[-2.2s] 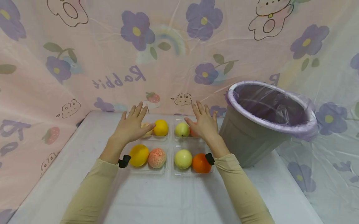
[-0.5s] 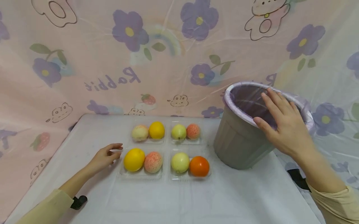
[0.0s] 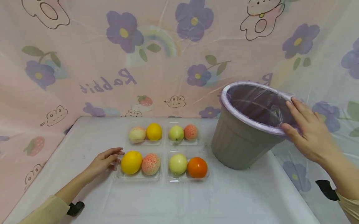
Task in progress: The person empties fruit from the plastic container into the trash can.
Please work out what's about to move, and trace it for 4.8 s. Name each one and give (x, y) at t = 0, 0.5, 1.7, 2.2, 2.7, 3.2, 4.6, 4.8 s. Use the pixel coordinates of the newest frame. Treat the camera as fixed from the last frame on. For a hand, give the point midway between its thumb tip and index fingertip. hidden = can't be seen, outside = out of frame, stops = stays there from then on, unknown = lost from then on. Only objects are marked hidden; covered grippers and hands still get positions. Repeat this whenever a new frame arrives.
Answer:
clear plastic tray: (140, 168) (140, 168) (139, 168) (139, 168) (139, 166) (139, 166) (145, 148) (151, 141)
yellow lemon: (131, 162) (131, 162) (131, 163) (131, 166) (132, 165) (132, 166) (137, 147) (143, 141)
pink speckled peach: (151, 164) (151, 164) (151, 165) (151, 167) (152, 166) (152, 165) (158, 142) (164, 136)
left hand: (121, 152) (123, 154) (124, 153) (124, 153) (125, 151) (124, 152) (126, 133) (132, 128)
right hand: (290, 113) (299, 112) stops

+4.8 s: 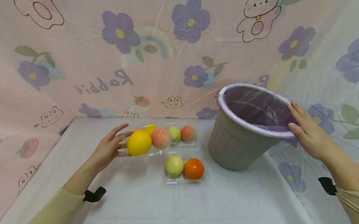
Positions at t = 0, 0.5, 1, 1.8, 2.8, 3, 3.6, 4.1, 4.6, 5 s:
clear plastic tray: (148, 143) (167, 122) (187, 103) (233, 84) (250, 90) (248, 91) (247, 98) (248, 99) (248, 95) (244, 88)
yellow lemon: (139, 143) (158, 123) (178, 103) (224, 81) (250, 90) (249, 95) (249, 104) (250, 114) hidden hidden
pink speckled peach: (160, 138) (180, 117) (203, 98) (248, 83) (266, 95) (264, 100) hidden hidden hidden hidden
left hand: (128, 129) (144, 109) (161, 88) (207, 62) (247, 64) (249, 68) (256, 80) (259, 88) (259, 80) (241, 69)

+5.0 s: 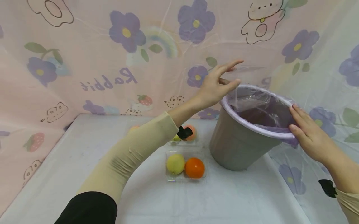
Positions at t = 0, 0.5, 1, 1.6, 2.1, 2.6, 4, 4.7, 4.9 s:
clear plastic tray: (247, 89) (234, 80) (194, 90) (160, 122) (139, 145) (136, 165) (136, 166) stops
left hand: (245, 69) (211, 62) (171, 79) (139, 107) (123, 129) (123, 144) (120, 150) (117, 140) (116, 130)

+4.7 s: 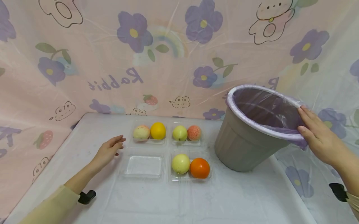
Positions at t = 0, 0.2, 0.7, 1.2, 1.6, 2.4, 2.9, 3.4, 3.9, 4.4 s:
left hand: (123, 139) (122, 130) (132, 122) (135, 124) (137, 123) (135, 123) (137, 120) (137, 121) (137, 120) (133, 114)

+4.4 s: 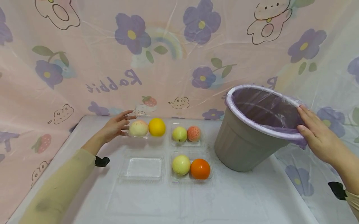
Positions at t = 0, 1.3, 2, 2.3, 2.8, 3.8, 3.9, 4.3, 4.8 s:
clear plastic tray: (148, 128) (197, 87) (246, 76) (259, 88) (262, 96) (259, 95) (259, 92) (251, 84) (223, 81)
pale peach: (139, 129) (187, 90) (237, 78) (253, 89) (258, 100) hidden hidden hidden hidden
yellow lemon: (156, 128) (209, 83) (259, 75) (273, 86) (275, 97) hidden hidden hidden hidden
left hand: (132, 116) (173, 75) (224, 57) (247, 64) (262, 79) (262, 79) (257, 76) (229, 71) (193, 70)

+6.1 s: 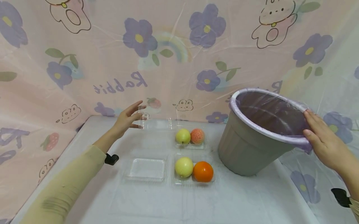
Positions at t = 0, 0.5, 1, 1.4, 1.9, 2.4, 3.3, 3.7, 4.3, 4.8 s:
clear plastic tray: (159, 116) (148, 129) (150, 135) (152, 137) stops
left hand: (143, 107) (134, 113) (137, 120) (139, 121) (138, 125) (134, 123) (131, 120) (149, 134) (176, 153) (180, 161)

